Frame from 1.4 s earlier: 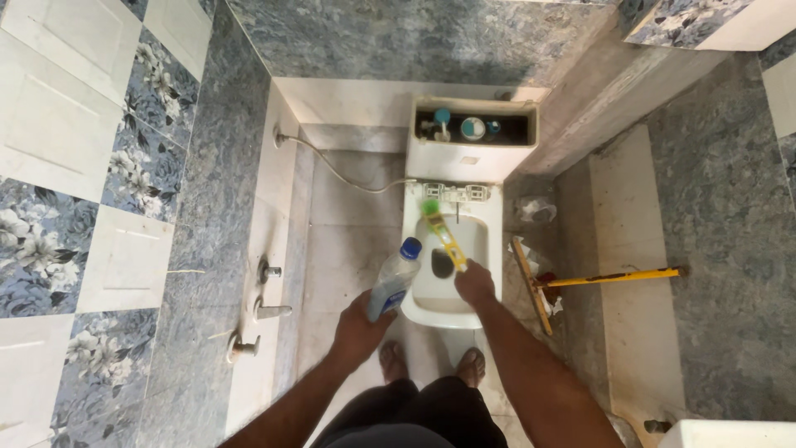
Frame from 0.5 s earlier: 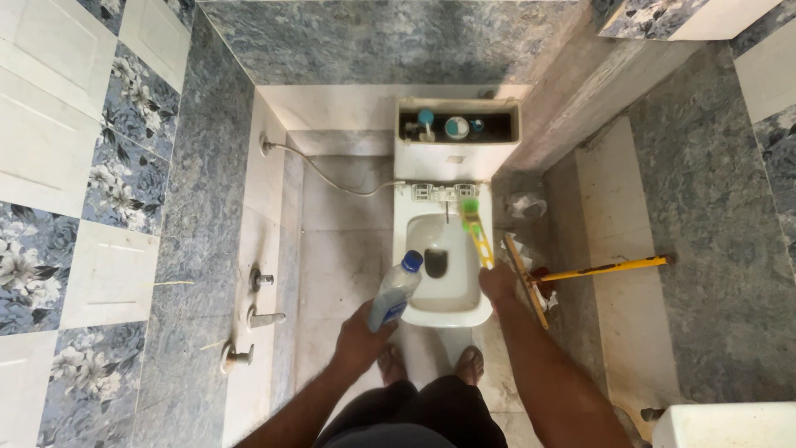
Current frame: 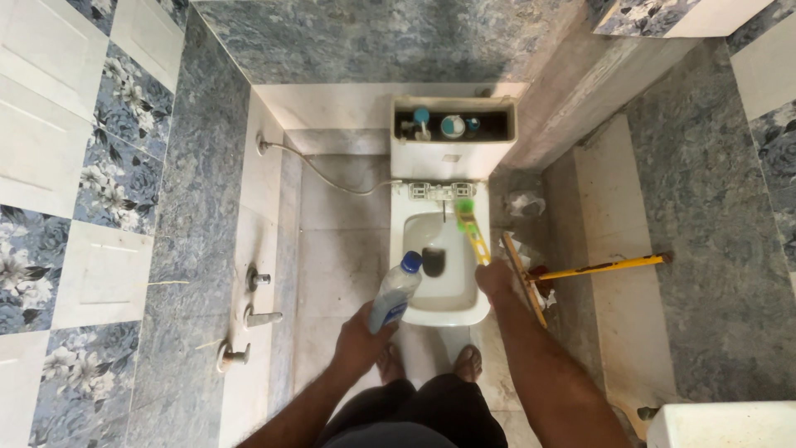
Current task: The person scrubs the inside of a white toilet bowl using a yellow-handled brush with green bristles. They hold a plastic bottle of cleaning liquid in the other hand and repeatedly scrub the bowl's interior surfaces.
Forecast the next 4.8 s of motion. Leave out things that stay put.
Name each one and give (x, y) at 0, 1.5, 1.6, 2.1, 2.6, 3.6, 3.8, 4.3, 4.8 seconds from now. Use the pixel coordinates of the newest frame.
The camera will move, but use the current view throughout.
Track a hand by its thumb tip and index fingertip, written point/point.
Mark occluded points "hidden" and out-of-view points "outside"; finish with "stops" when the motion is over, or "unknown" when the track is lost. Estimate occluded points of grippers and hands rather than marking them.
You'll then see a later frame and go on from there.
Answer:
yellow toilet brush with green bristles: (475, 238) (521, 304) (519, 313) (521, 341) (522, 353) (514, 358) (517, 352) (506, 352) (495, 331)
clear plastic bottle with blue cap: (394, 292) (454, 338) (458, 342) (463, 357) (459, 368) (442, 380) (441, 381) (446, 383) (456, 389)
left hand: (393, 325)/(380, 302) (464, 370)/(444, 351) (469, 376)/(448, 358) (475, 392)/(453, 374) (471, 402)/(448, 383) (458, 417)/(430, 396) (458, 419)/(432, 398) (461, 420)/(434, 397) (468, 422)/(443, 399)
right hand: (481, 265)/(488, 264) (533, 341)/(540, 340) (535, 349)/(543, 348) (544, 388)/(540, 380) (546, 391)/(546, 398) (539, 395)/(539, 395) (538, 393)/(539, 395) (533, 387)/(534, 387) (515, 362)/(519, 353)

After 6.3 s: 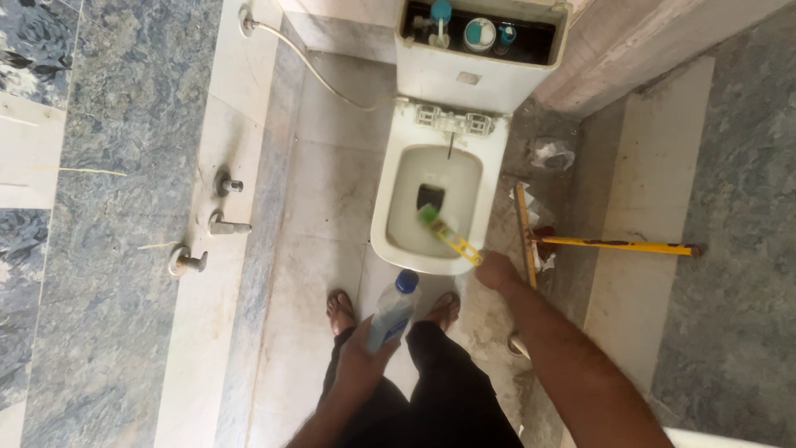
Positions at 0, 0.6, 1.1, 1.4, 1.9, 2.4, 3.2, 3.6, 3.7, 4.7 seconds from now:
yellow toilet brush with green bristles: (454, 240) (470, 201) (436, 219) (442, 250) (479, 287) (491, 304) (496, 307) (481, 310) (477, 309) (450, 270)
clear plastic bottle with blue cap: (392, 314) (391, 303) (382, 301) (379, 298) (380, 305) (402, 317) (416, 332) (399, 332) (394, 331) (328, 285)
left hand: (396, 341)/(380, 314) (395, 329)/(379, 304) (386, 326)/(371, 302) (382, 327)/(364, 301) (384, 340)/(361, 307) (400, 359)/(382, 322) (417, 376)/(396, 337) (399, 376)/(381, 336) (394, 375)/(376, 334) (313, 324)/(311, 287)
right hand: (481, 263)/(480, 255) (482, 232)/(486, 224) (462, 244)/(458, 239) (473, 284)/(469, 276) (495, 328)/(505, 321) (521, 355)/(521, 332) (525, 353)/(523, 331) (506, 356)/(513, 328) (503, 357)/(509, 329) (451, 301)/(460, 299)

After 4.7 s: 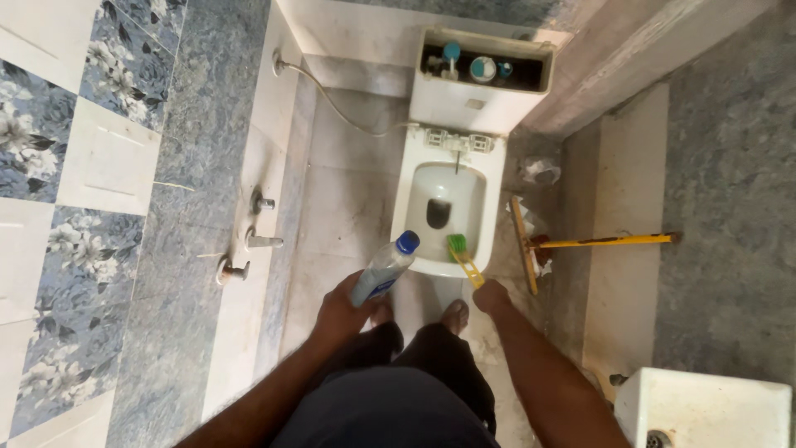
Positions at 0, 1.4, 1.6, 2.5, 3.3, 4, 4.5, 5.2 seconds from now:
yellow toilet brush with green bristles: (469, 265) (455, 265) (452, 268) (435, 267) (426, 280) (470, 299) (479, 300) (481, 299)
clear plastic bottle with blue cap: (384, 270) (381, 263) (379, 263) (363, 258) (360, 249) (395, 253) stops
left hand: (376, 302)/(369, 274) (371, 294)/(364, 267) (371, 294)/(364, 268) (362, 289)/(351, 266) (359, 281)/(346, 255) (383, 286)/(377, 259) stops
right hand: (473, 292)/(479, 290) (465, 293)/(469, 292) (460, 294)/(466, 295) (444, 308)/(448, 307) (440, 320)/(449, 313) (476, 334)/(489, 333) (480, 333)/(493, 333) (487, 334)/(501, 335)

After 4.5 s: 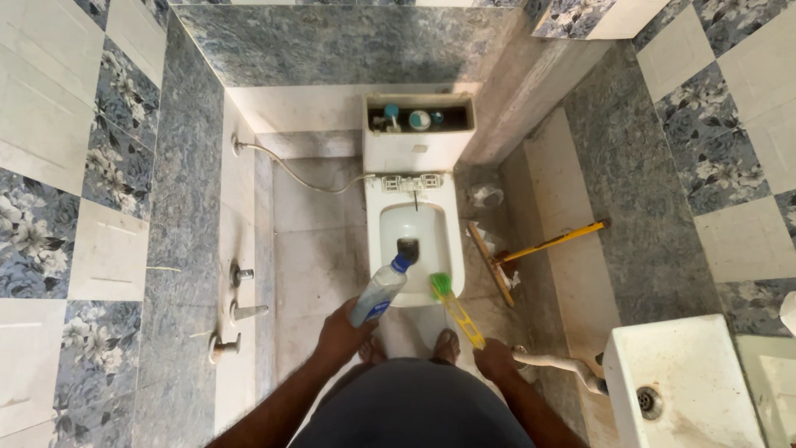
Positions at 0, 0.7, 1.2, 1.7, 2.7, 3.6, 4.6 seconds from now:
yellow toilet brush with green bristles: (461, 316) (463, 315) (470, 309) (481, 303) (490, 283) (489, 250) (483, 223)
clear plastic bottle with blue cap: (379, 292) (380, 293) (383, 294) (402, 295) (445, 271) (446, 250) (446, 248)
left hand: (373, 322)/(365, 300) (373, 325)/(365, 302) (378, 327)/(368, 304) (400, 328)/(385, 303) (452, 303)/(428, 284) (455, 282)/(433, 266) (456, 278)/(432, 263)
right hand: (470, 347)/(482, 344) (477, 346)/(490, 344) (482, 342)/(494, 337) (500, 334)/(507, 327) (520, 309)/(523, 303) (519, 269)/(516, 259) (511, 244)/(512, 240)

